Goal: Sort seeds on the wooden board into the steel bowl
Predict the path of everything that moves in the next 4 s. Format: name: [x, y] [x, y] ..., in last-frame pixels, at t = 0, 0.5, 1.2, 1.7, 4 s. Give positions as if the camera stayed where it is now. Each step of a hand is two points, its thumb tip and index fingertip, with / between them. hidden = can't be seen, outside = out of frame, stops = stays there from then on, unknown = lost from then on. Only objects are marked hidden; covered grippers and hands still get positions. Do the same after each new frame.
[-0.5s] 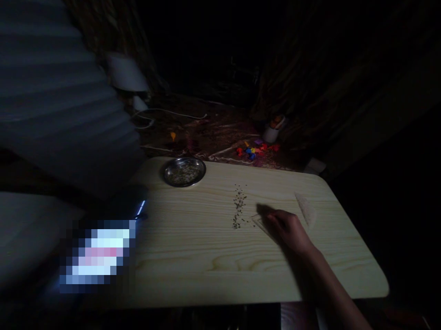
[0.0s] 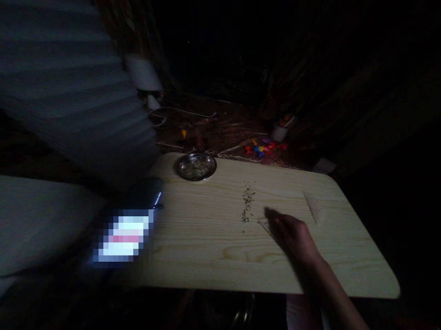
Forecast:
clear plastic triangle scraper: [268, 225] [260, 233] [244, 245] [238, 248] [269, 232]
right hand: [277, 223]/[272, 221] [267, 230]/[262, 229] [256, 246]/[251, 246] [246, 243]/[240, 242] [276, 227]/[272, 221]

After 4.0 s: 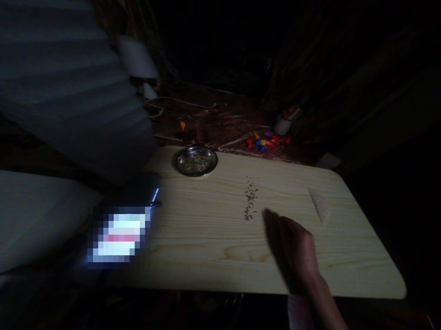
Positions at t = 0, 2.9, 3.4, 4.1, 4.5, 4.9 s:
clear plastic triangle scraper: [273, 231] [286, 220] [260, 217] [267, 248] [260, 265] [258, 272]
large steel bowl: [219, 304] [219, 304] [223, 306] [228, 308] [227, 316] [226, 321]
small dark seeds: [250, 201] [250, 201] [249, 201] [244, 218] [244, 222] [243, 222]
right hand: [281, 225]/[276, 219] [298, 223]/[291, 218] [267, 215]/[259, 211] [279, 249]/[272, 243] [275, 267]/[267, 259] [270, 273]/[261, 267]

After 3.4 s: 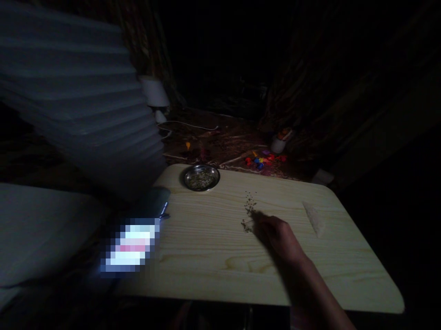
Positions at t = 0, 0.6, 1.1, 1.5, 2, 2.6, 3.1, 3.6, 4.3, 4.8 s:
clear plastic triangle scraper: [259, 228] [266, 258] [260, 274] [258, 282] [247, 283] [234, 276] [254, 276] [254, 267] [240, 283] [251, 277]
large steel bowl: [228, 320] [229, 326] outside outside outside outside outside outside outside outside
small dark seeds: [249, 214] [245, 229] [244, 232] [243, 232] [243, 228] [243, 221] [244, 223] [245, 224] [245, 219] [245, 220]
right hand: [265, 226]/[258, 223] [277, 259]/[270, 254] [273, 275]/[266, 269] [269, 281]/[261, 276] [260, 285]/[253, 280] [245, 277]/[237, 269] [271, 284]/[266, 274] [270, 271]/[265, 266] [256, 287]/[247, 279] [268, 282]/[262, 274]

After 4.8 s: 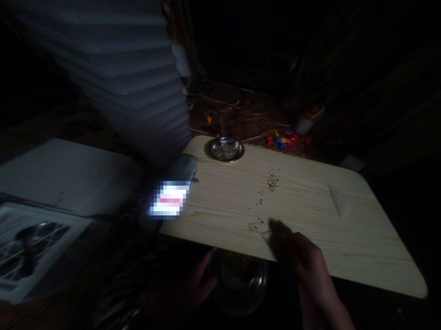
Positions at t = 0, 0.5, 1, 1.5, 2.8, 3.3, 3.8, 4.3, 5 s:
clear plastic triangle scraper: [271, 239] [266, 234] [263, 238] [259, 242] [270, 231] [264, 236] [262, 238] [259, 245] [265, 233]
right hand: [287, 245]/[281, 238] [282, 237]/[275, 234] [277, 242]/[270, 238] [276, 244]/[267, 240] [288, 243]/[280, 236] [279, 243]/[272, 239] [278, 242]/[270, 238] [276, 249]/[268, 245] [282, 241]/[275, 235]

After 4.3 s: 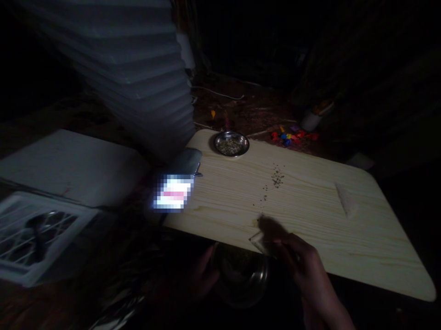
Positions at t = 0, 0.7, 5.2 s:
clear plastic triangle scraper: [263, 242] [269, 230] [262, 222]
left hand: [217, 264]/[215, 247] [212, 267]/[210, 245] [221, 254]/[219, 251]
right hand: [280, 247]/[272, 242] [287, 239]/[279, 232] [275, 230]/[267, 219]

